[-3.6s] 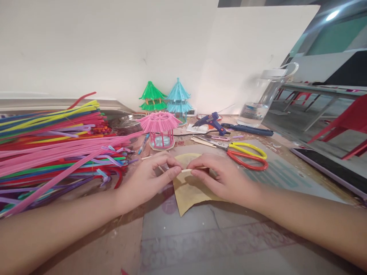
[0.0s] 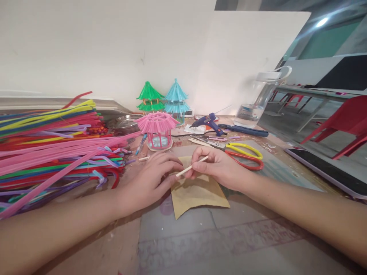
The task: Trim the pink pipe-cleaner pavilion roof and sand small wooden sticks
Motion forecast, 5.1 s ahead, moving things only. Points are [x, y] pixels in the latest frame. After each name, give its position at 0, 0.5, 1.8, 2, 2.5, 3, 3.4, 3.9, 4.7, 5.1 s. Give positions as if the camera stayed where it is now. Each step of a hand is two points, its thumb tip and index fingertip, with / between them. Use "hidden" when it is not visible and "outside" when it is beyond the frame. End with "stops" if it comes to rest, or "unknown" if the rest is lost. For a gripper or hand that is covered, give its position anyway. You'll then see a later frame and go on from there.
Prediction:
small wooden stick: [192, 167] [189, 169] [195, 163] [195, 164] [193, 168] [195, 164] [196, 169] [194, 167] [192, 167] [192, 158]
left hand: [181, 175]/[186, 176] [181, 175]/[185, 179] [184, 175]/[182, 179] [182, 176]/[182, 181] [177, 179]/[179, 186] [175, 179]/[180, 181] [184, 195]/[186, 175] [183, 194]/[186, 176] [183, 192]/[186, 177] [182, 181]/[183, 176]
right hand: [191, 165]/[195, 165] [187, 166]/[191, 171] [195, 157]/[193, 163] [193, 159]/[192, 165] [192, 163]/[191, 169] [195, 157]/[194, 166] [190, 164]/[196, 177] [190, 161]/[193, 173] [188, 164]/[191, 174] [190, 159]/[194, 159]

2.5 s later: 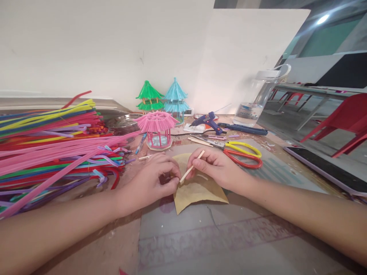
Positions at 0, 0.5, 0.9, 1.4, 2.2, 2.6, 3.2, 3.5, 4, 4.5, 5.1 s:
small wooden stick: [192, 167] [194, 163] [195, 167] [194, 166] [192, 165] [191, 157] [188, 166] [188, 167] [193, 162] [198, 164] [195, 173]
left hand: [177, 178]/[178, 184] [174, 178]/[179, 180] [184, 193]/[185, 173] [182, 192]/[185, 175] [182, 190]/[186, 175] [182, 180]/[182, 174] [179, 170]/[182, 175] [177, 167]/[182, 175] [181, 172]/[181, 179] [184, 180]/[189, 183] [184, 189]/[186, 174]
right hand: [191, 162]/[191, 167] [194, 156]/[193, 165] [189, 163]/[195, 175] [189, 160]/[193, 171] [187, 162]/[190, 173] [190, 158]/[193, 157] [185, 168]/[185, 171] [186, 168]/[186, 176] [188, 160]/[190, 160] [196, 154]/[196, 168] [188, 167]/[195, 180]

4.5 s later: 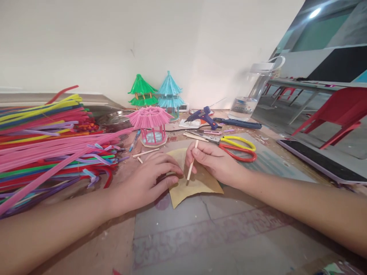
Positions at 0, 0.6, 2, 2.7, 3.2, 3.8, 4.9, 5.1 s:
small wooden stick: [192, 160] [190, 170] [185, 160] [191, 149] [195, 145] [182, 159] [183, 156] [184, 157]
left hand: [179, 177]/[184, 180] [180, 186]/[181, 171] [177, 185]/[180, 170] [176, 185]/[180, 170] [176, 185]/[180, 169] [174, 169]/[179, 174] stops
right hand: [190, 150]/[191, 164] [182, 164]/[190, 177] [183, 164]/[185, 172] [186, 151]/[190, 160] [189, 145]/[192, 153] [183, 154]/[186, 156] [183, 155]/[187, 152] [184, 155]/[186, 148]

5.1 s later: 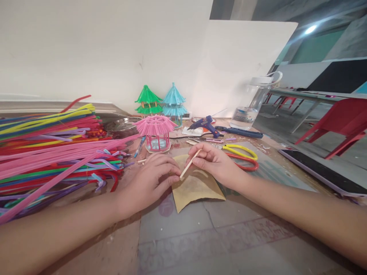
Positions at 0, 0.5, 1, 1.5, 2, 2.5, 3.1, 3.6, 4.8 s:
small wooden stick: [190, 164] [190, 166] [184, 150] [201, 146] stops
small wooden stick: hidden hidden hidden [163, 160] [179, 171] stops
left hand: [180, 175]/[181, 179] [175, 173]/[181, 179] [153, 173]/[165, 170] [145, 165]/[151, 170] [170, 173]/[174, 173] stops
right hand: [189, 162]/[190, 156] [190, 162]/[187, 154] [199, 149]/[196, 145] [194, 155]/[190, 156] [183, 165]/[178, 146] [187, 158]/[182, 148] [191, 155]/[191, 156] [190, 156]/[189, 156] [193, 155]/[187, 155]

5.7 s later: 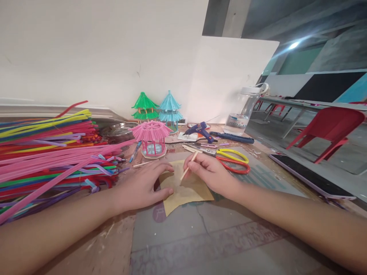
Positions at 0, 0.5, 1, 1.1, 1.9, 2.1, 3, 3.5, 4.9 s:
tan sandpaper sheet: [183, 186] [183, 186] [183, 186] [183, 186] [175, 183] stops
small wooden stick: [189, 165] [184, 176] [190, 165] [190, 163] [190, 181] [189, 165] [185, 181] [187, 166] [195, 160]
left hand: [171, 189]/[173, 173] [171, 188]/[174, 175] [171, 188]/[173, 173] [170, 188]/[173, 173] [173, 195]/[179, 183] [173, 196]/[179, 184] stops
right hand: [185, 162]/[186, 171] [180, 177]/[181, 185] [188, 165]/[176, 163] [189, 162]/[180, 164] [182, 176]/[188, 187] [182, 168]/[188, 178] [178, 175]/[186, 185] [179, 171]/[183, 178] [192, 154]/[193, 159]

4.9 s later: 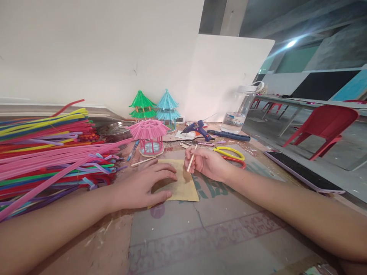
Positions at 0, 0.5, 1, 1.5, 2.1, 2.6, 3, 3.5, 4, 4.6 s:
small wooden stick: [192, 158] [182, 166] [182, 164] [181, 164] [181, 167] [179, 171] [181, 169] stops
left hand: [171, 193]/[176, 183] [171, 179]/[175, 176] [167, 173]/[170, 174] [168, 174]/[170, 176] [167, 176]/[169, 181] [162, 181]/[165, 185] [161, 177]/[163, 184] [169, 176]/[170, 178] [170, 178]/[170, 179] [169, 179]/[169, 182]
right hand: [189, 152]/[189, 157] [182, 165]/[180, 167] [184, 162]/[181, 165] [182, 164]/[179, 166] [181, 166]/[177, 169] [180, 171]/[176, 174] [182, 166]/[179, 170] [182, 164]/[179, 165] [181, 165]/[179, 168] [180, 165]/[178, 169]

